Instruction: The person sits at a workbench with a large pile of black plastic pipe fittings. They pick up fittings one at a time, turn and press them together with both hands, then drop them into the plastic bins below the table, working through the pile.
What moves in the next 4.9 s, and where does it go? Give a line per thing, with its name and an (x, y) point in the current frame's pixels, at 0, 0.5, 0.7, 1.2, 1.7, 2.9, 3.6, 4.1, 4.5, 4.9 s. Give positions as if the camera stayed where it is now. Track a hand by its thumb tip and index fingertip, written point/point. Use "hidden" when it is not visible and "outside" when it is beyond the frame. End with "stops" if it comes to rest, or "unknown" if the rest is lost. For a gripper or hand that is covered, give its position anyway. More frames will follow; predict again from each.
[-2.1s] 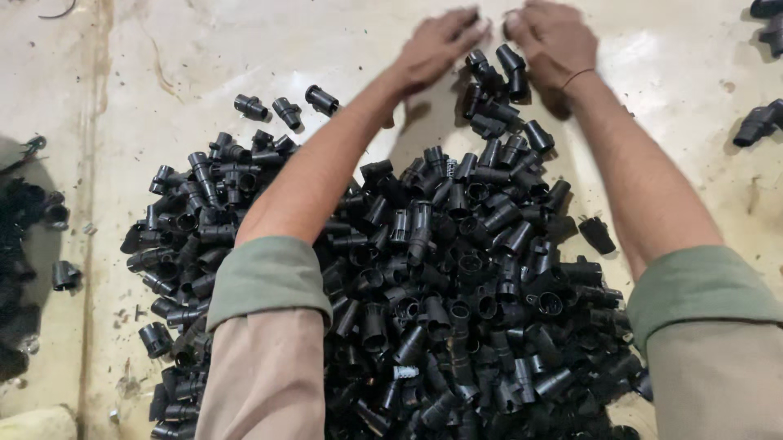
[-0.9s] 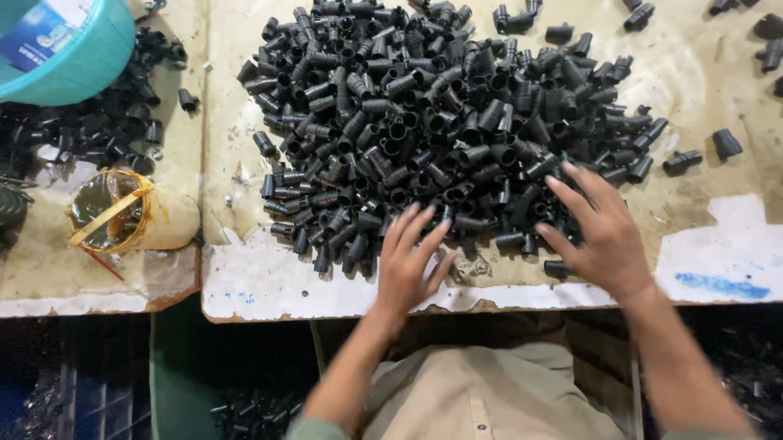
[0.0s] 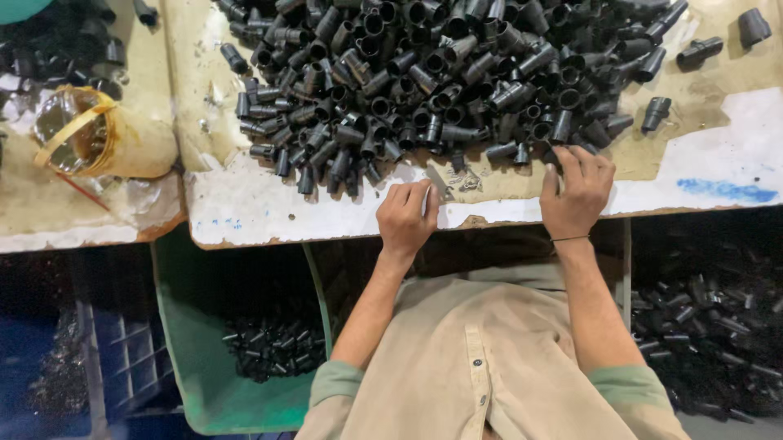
black plastic pipe fitting: (554, 160) (567, 167) (564, 170) (554, 175) (539, 179) (498, 205) (499, 207) (494, 207) (522, 221) hidden
black plastic pipe fitting: hidden hidden hidden (561, 163) (556, 170) (463, 191) (482, 205) (453, 199) stops
left hand: (435, 187)/(430, 182) (433, 187)/(430, 185) (426, 185)/(423, 183) (418, 186)/(415, 184) (457, 201)/(459, 190) (482, 199)/(461, 174) (497, 214)/(484, 191) (441, 192)/(439, 181) (442, 189)/(441, 178) (450, 190)/(446, 178)
right hand: (551, 169)/(557, 149) (556, 169)/(569, 151) (549, 170)/(566, 154) (533, 179)/(569, 154) (569, 189)/(617, 159) (475, 210)/(500, 193) (476, 214)/(496, 199) (466, 219)/(492, 200) (499, 226)/(522, 209) (662, 269)/(696, 265)

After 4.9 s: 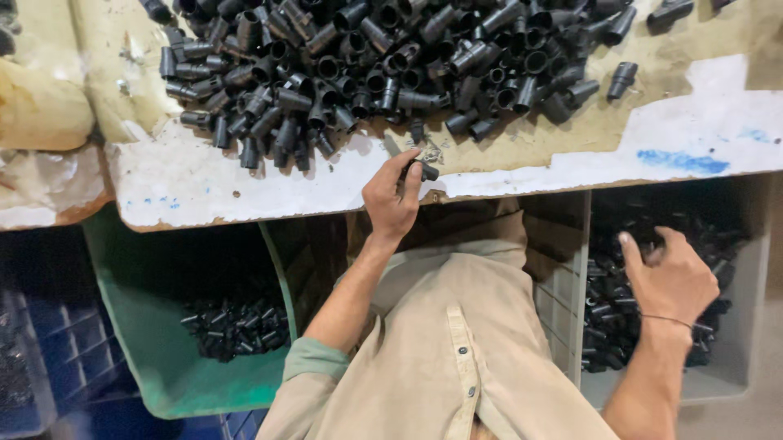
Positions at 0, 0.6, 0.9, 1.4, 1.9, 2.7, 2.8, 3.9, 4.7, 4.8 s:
black plastic pipe fitting: (425, 171) (406, 164) (415, 168) (445, 215) (442, 215) hidden hidden hidden hidden hidden
black plastic pipe fitting: (557, 109) (556, 111) (525, 169) (471, 202) (464, 209) (455, 223) (464, 231) (499, 199) hidden hidden
left hand: (417, 163)/(413, 150) (418, 162)/(399, 139) (427, 166)/(412, 146) (483, 212)/(462, 181) (468, 212)/(465, 190) (468, 228)/(457, 205) (469, 232)/(466, 207) (414, 155)/(413, 140) (413, 159)/(410, 148) (417, 160)/(413, 150)
right hand: (626, 239)/(658, 235) (544, 120)/(559, 92) (501, 177)/(530, 154) (472, 201)/(471, 179) (453, 217)/(464, 194) (453, 234)/(457, 199) (447, 237)/(456, 204) (492, 186)/(493, 179) (388, 168)/(379, 155) (400, 116)/(399, 96)

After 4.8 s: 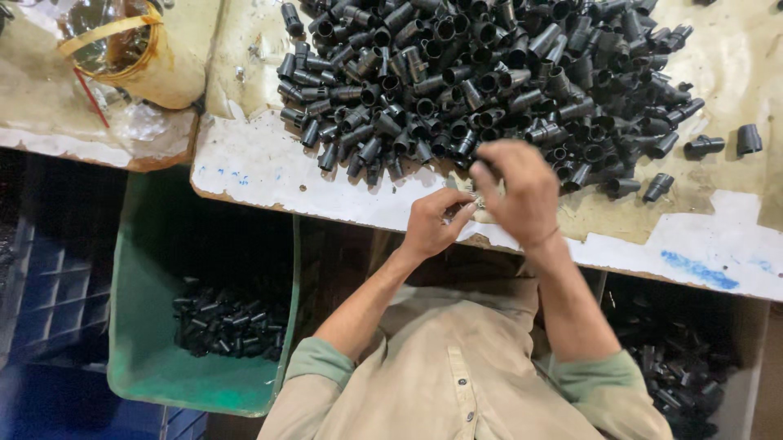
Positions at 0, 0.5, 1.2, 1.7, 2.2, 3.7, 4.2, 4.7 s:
black plastic pipe fitting: hidden hidden (469, 189) (460, 199) (451, 202) (494, 207) hidden hidden
black plastic pipe fitting: hidden hidden (496, 201) (499, 218) (481, 219) (490, 222) (718, 306) (562, 243)
left hand: (471, 208)/(469, 199) (465, 202)/(463, 195) (469, 201)/(468, 174) (464, 209)/(455, 188) (458, 216)/(458, 191) (472, 223)/(463, 182) stops
right hand: (479, 167)/(485, 150) (475, 181)/(476, 155) (488, 209)/(503, 185) (481, 227)/(502, 202) (468, 232)/(492, 201) (477, 229)/(500, 196) (705, 308)/(741, 293) (552, 236)/(553, 221)

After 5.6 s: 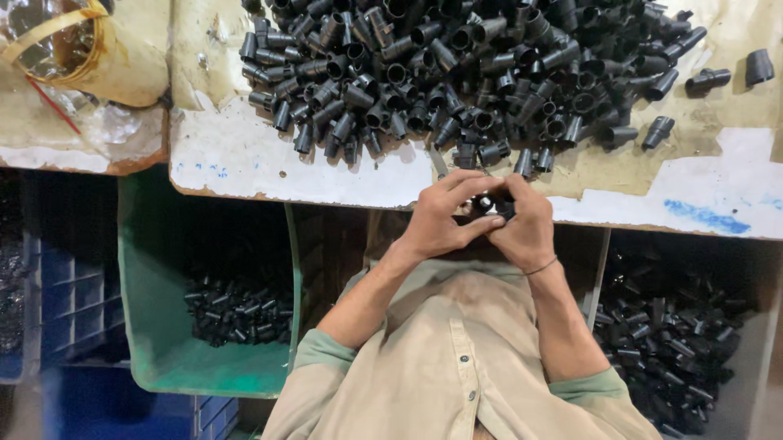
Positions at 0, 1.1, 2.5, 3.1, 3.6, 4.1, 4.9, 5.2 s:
black plastic pipe fitting: (492, 205) (535, 215) hidden hidden hidden hidden hidden hidden
black plastic pipe fitting: hidden hidden (421, 144) (426, 167) (344, 178) (469, 165) (450, 170) (460, 168)
black plastic pipe fitting: hidden hidden (468, 173) (462, 185) (466, 183) (532, 201) (482, 181) (487, 182)
left hand: (492, 220)/(490, 182) (446, 193)/(443, 178) (414, 144)/(410, 141) (418, 161)/(416, 160) (327, 161)/(338, 157) (469, 192)/(462, 166) (453, 179)/(455, 157) (466, 179)/(461, 152)
right hand: (484, 210)/(496, 187) (508, 208)/(523, 200) (473, 134)/(493, 114) (441, 188)/(458, 174) (446, 187)/(459, 173) (546, 197)/(530, 189) (468, 181)/(470, 164) (471, 180)/(477, 164)

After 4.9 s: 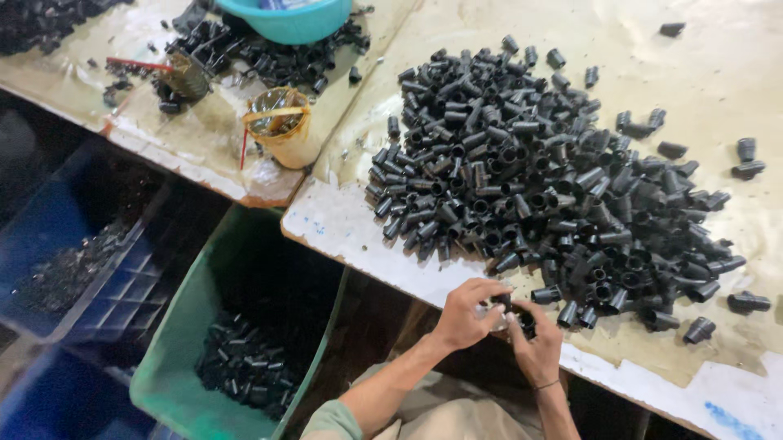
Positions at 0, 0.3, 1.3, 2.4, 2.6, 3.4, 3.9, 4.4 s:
black plastic pipe fitting: (500, 299) (509, 301) (507, 296) (496, 268) hidden hidden hidden hidden
black plastic pipe fitting: (524, 321) (527, 325) (532, 336) hidden hidden hidden hidden hidden
left hand: (500, 308)/(508, 290) (512, 313)/(514, 287) (516, 312)/(501, 272) (491, 271)/(495, 252) (603, 393)/(614, 354) (511, 287)/(505, 286) stops
right hand: (510, 317)/(516, 302) (513, 318)/(522, 305) (510, 326)/(536, 307) (500, 316)/(543, 300) (497, 312)/(523, 298) (505, 315)/(507, 310) stops

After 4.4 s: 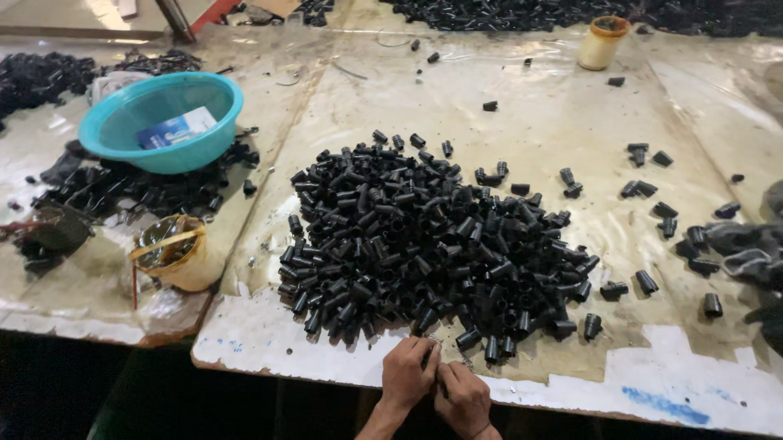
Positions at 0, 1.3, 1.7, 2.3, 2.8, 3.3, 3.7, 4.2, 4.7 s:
left hand: (439, 347)/(434, 346) (437, 345)/(432, 344) (437, 342)/(433, 342) (436, 333)/(429, 338) (435, 338)/(428, 341) (435, 339)/(431, 341) (437, 347)/(433, 347) outside (446, 423)/(445, 406)
right hand: (438, 379)/(439, 370) (435, 376)/(438, 371) (438, 374)/(439, 367) (442, 378)/(442, 369) (440, 400)/(439, 379) (434, 374)/(436, 365) (435, 376)/(437, 364) (404, 367)/(409, 365) (406, 366)/(410, 363)

